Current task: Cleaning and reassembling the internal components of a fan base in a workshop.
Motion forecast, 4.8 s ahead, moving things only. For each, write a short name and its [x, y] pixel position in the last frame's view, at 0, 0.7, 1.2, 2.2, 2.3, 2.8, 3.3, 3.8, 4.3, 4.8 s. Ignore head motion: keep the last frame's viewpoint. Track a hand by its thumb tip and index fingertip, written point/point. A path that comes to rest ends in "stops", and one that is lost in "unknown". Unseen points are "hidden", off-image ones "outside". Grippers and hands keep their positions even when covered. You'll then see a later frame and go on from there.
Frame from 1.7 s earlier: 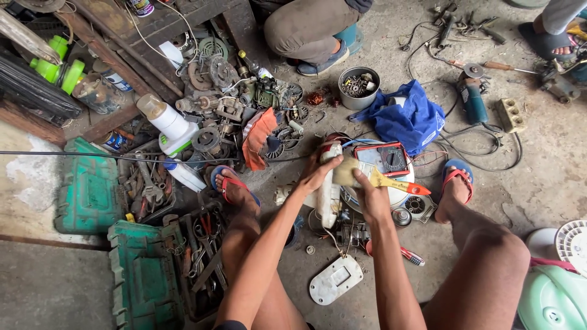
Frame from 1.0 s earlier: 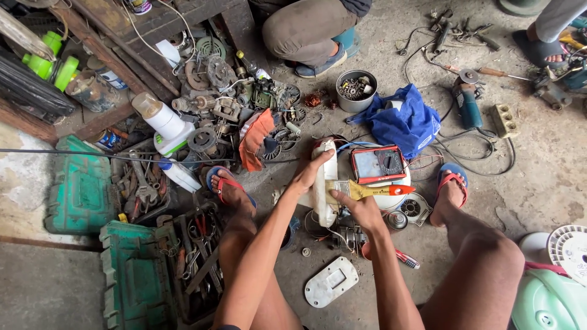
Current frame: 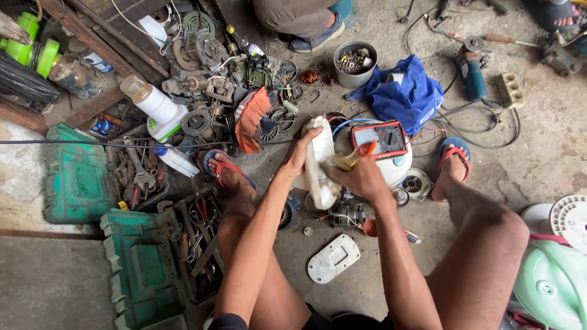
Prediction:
white plastic fan base housing: [319, 163] [323, 163] [317, 157] [341, 162] [340, 165] [323, 158] [295, 160] [313, 152] [333, 165] [325, 158]
paintbrush with yellow and orange handle: [349, 160] [346, 150] [343, 175] [367, 157] [367, 167] [396, 146] [417, 160] [358, 147] [374, 170] [379, 158]
left hand: [319, 132]/[317, 126] [306, 123]/[318, 126] [302, 113]/[316, 114] [342, 120]/[344, 118] [340, 126]/[345, 122] [304, 112]/[311, 114] [259, 142]/[267, 106] [301, 134]/[282, 108] [333, 129]/[329, 113] [315, 121]/[316, 113]
right hand: [324, 168]/[333, 161] [316, 158]/[324, 151] [316, 180]/[326, 172] [348, 180]/[345, 168] [350, 182]/[347, 170] [360, 158]/[368, 155] [361, 167]/[384, 177] [316, 163]/[328, 162] [341, 190]/[339, 176] [346, 176]/[347, 161]

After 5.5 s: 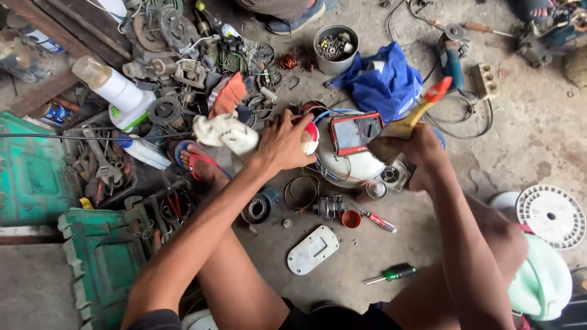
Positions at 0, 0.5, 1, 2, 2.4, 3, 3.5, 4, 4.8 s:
white plastic fan base housing: [307, 142] [304, 144] [281, 153] [276, 164] [286, 179] [306, 181] [304, 184] [309, 183] [320, 186]
paintbrush with yellow and orange handle: [411, 119] [406, 166] [380, 258] [371, 252] stops
grey rotary switch with wires: hidden hidden hidden [330, 181] [332, 158] [326, 156] [322, 164] [328, 171] [318, 160]
left hand: [313, 157]/[310, 116] [306, 158]/[312, 123] [315, 128]/[309, 108] [239, 125]/[270, 98] [263, 123]/[288, 123] [267, 139]/[287, 131] [265, 143]/[288, 128] [274, 137]/[297, 126] [288, 140]/[308, 128]
right hand: [378, 145]/[391, 138] [398, 187]/[409, 175] [379, 247]/[381, 230] [332, 208]/[324, 175] [332, 179]/[329, 159] [323, 172]/[318, 136] [319, 179]/[317, 147] [328, 196]/[321, 160] [321, 175]/[320, 147]

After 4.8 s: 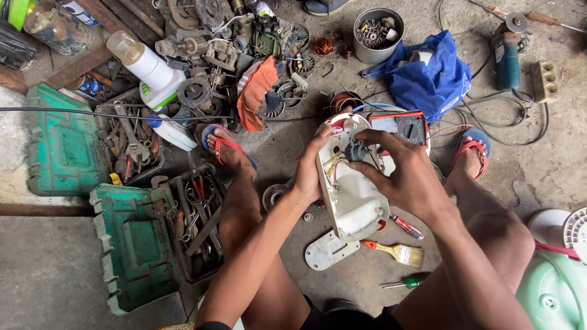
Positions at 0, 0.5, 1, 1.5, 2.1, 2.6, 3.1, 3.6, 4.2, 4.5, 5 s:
white plastic fan base housing: [353, 177] [353, 174] [346, 156] [351, 157] [355, 161] [356, 160] [352, 162] [355, 167] [351, 168] stops
grey rotary switch with wires: [357, 150] [353, 149] [344, 130] [357, 126] [349, 129] [354, 127] [354, 136] [353, 137] [344, 143] stops
left hand: [327, 125]/[347, 114] [324, 114]/[327, 111] [353, 155]/[341, 130] [337, 147]/[334, 135] [339, 166]/[327, 121] [338, 159]/[314, 119] [331, 154]/[315, 130] [340, 162]/[334, 138] [329, 152]/[327, 134] [329, 151]/[328, 135] [344, 153]/[334, 138]
right hand: [357, 167]/[360, 136] [358, 158]/[356, 135] [349, 142]/[351, 114] [355, 139]/[370, 114] [346, 146]/[359, 119] [351, 142]/[365, 119] [347, 149]/[368, 132] [346, 147]/[360, 126] [352, 154]/[347, 135] stops

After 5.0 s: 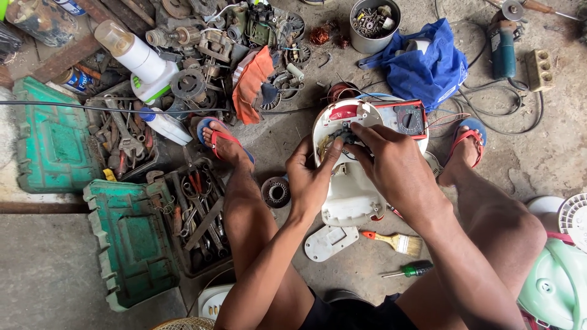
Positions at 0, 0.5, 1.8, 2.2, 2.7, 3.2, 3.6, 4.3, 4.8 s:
grey rotary switch with wires: [345, 137] [345, 138] [347, 134] [345, 134] [344, 136] [339, 137] [341, 136] [334, 134] [331, 136]
left hand: [342, 146]/[331, 131] [336, 138]/[335, 138] [323, 149]/[317, 120] [327, 146]/[322, 121] [333, 143]/[324, 125] [331, 140]/[321, 125] [331, 142]/[321, 126] [346, 149]/[329, 131] [337, 139]/[326, 135]

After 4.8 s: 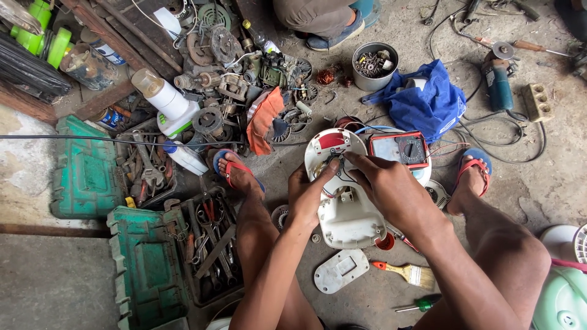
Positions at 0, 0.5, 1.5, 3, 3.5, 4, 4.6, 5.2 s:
grey rotary switch with wires: [334, 162] [337, 163] [338, 159] [341, 160] [341, 160] [346, 165] stops
left hand: [339, 165]/[331, 163] [337, 163]/[332, 163] [335, 159]/[333, 167] [335, 161]/[322, 147] [334, 161]/[322, 146] [341, 165]/[328, 148] stops
right hand: [357, 175]/[346, 160] [348, 172]/[347, 172] [350, 169]/[350, 173] [348, 171]/[349, 163] [352, 172]/[351, 161] [358, 178]/[351, 152] [358, 173]/[357, 151] [360, 170]/[358, 150]

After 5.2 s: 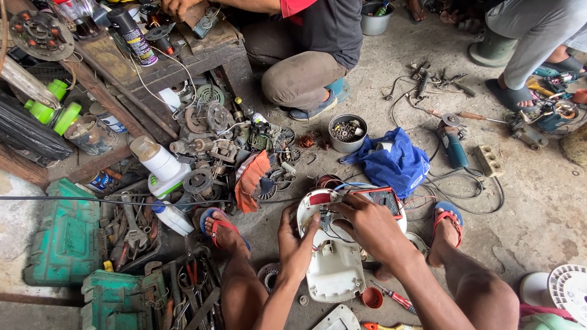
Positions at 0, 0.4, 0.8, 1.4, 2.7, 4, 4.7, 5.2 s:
white plastic fan base housing: [331, 246] [332, 246] [331, 248] [332, 246] [327, 248] [328, 252] [333, 259] [332, 258]
grey rotary switch with wires: [325, 218] [325, 220] [327, 223] [327, 222] [320, 217] [324, 220] [330, 229] [332, 230]
left hand: [319, 219]/[308, 207] [320, 219]/[308, 205] [323, 221]/[309, 206] [324, 221]/[308, 203] [326, 226]/[312, 203] [331, 232]/[312, 205] [338, 237]/[324, 215] [340, 241]/[334, 226]
right hand: [338, 223]/[335, 206] [343, 226]/[328, 202] [343, 238]/[328, 205] [331, 235]/[330, 208] [332, 232]/[323, 205] [329, 235]/[325, 208] [343, 225]/[341, 198] [350, 222]/[347, 204]

